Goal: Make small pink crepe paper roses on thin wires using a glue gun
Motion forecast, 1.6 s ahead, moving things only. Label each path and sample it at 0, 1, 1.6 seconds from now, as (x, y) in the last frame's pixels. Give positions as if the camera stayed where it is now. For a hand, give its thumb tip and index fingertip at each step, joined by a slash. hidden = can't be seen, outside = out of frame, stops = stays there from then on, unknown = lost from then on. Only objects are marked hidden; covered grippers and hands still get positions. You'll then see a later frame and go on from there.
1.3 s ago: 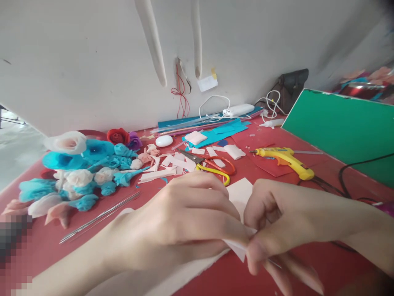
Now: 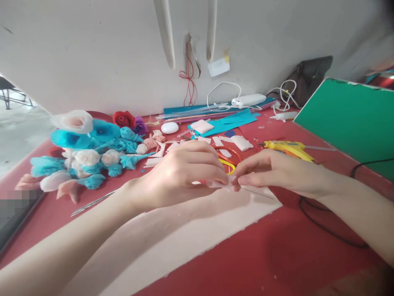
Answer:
pink crepe paper rosebud on thin wire: (224, 183) (232, 186) (223, 181)
right hand: (236, 181)/(231, 186) (234, 190)/(234, 195) (292, 151)/(292, 151)

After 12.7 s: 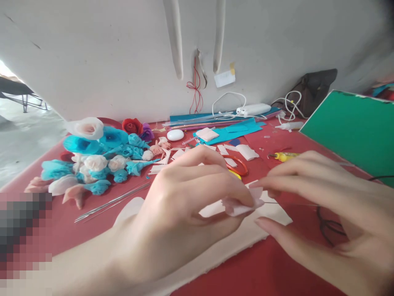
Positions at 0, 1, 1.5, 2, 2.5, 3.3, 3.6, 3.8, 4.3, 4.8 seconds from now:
pink crepe paper rosebud on thin wire: (243, 203) (243, 198) (244, 196) (242, 196) (241, 194) (244, 197) (242, 195) (243, 197) (246, 201) (246, 200)
left hand: (244, 204)/(253, 214) (253, 210)/(264, 194) (256, 211)/(259, 198) (255, 207)/(260, 190) (259, 207)/(263, 190) (261, 208)/(267, 204) (256, 204)/(266, 201) (255, 210)/(267, 207) (257, 214)/(264, 214) (258, 212)/(264, 215)
right hand: (261, 209)/(264, 194) (270, 196)/(272, 209) (268, 195)/(273, 210) (268, 200)/(266, 207) (269, 203)/(275, 218) (273, 199)/(278, 218) (270, 201)/(275, 215) (266, 196)/(272, 216) (278, 190)/(293, 216) (269, 194)/(267, 199)

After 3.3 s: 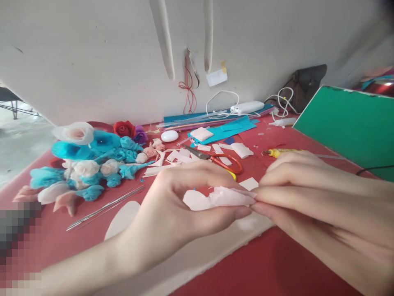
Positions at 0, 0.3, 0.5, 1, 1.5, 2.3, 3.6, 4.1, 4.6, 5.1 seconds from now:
pink crepe paper rosebud on thin wire: (231, 197) (230, 195) (231, 198) (234, 201) (235, 200) (235, 202) (229, 193) (217, 176) (225, 190) (208, 167)
left hand: (248, 208)/(253, 204) (243, 204)/(253, 201) (243, 209)/(253, 207) (245, 213)/(252, 213) (246, 211)/(252, 214) (246, 213)/(253, 215) (240, 202)/(248, 204) (231, 185)/(234, 186) (235, 197)/(239, 197) (220, 175)/(227, 175)
right hand: (259, 198)/(264, 217) (255, 200)/(261, 214) (252, 196)/(258, 215) (264, 188)/(279, 214) (256, 193)/(254, 198) (269, 189)/(267, 196) (249, 202)/(247, 214) (251, 197)/(246, 199) (243, 195)/(256, 219) (256, 157)/(261, 165)

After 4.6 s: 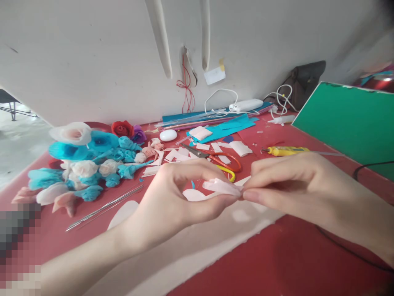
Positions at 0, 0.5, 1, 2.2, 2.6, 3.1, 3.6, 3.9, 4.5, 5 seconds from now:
pink crepe paper rosebud on thin wire: (222, 187) (206, 164) (216, 176) (217, 177) (206, 161) (185, 144) (203, 162) (218, 180) (221, 189) (223, 190)
left hand: (233, 195)/(237, 195) (218, 172)/(224, 173) (228, 185)/(235, 184) (230, 182)/(232, 186) (219, 164)/(221, 169) (195, 147)/(195, 150) (217, 167)/(218, 170) (231, 190)/(235, 188) (235, 195)/(242, 195) (233, 197)/(250, 193)
right hand: (241, 193)/(254, 216) (254, 154)/(259, 162) (238, 189)/(229, 185) (239, 186)/(234, 194) (250, 176)/(246, 186) unknown

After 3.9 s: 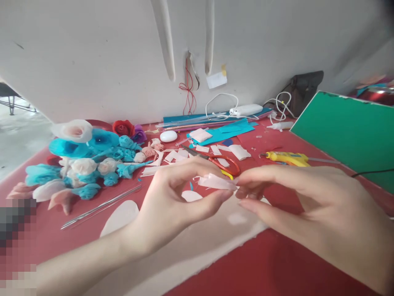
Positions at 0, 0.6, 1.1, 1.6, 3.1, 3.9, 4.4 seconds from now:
pink crepe paper rosebud on thin wire: (217, 183) (220, 191) (222, 193) (219, 187) (217, 177) (216, 176) (221, 189)
left hand: (229, 192)/(234, 191) (233, 198)/(240, 198) (231, 200)/(248, 196) (234, 199)/(247, 200) (231, 189)/(235, 198) (232, 186)/(234, 193) (236, 197)/(236, 196)
right hand: (242, 194)/(235, 185) (260, 194)/(249, 198) (257, 196)/(250, 202) (262, 195)/(250, 197) (264, 143)/(274, 166) (235, 193)/(225, 193) (241, 200)/(236, 214)

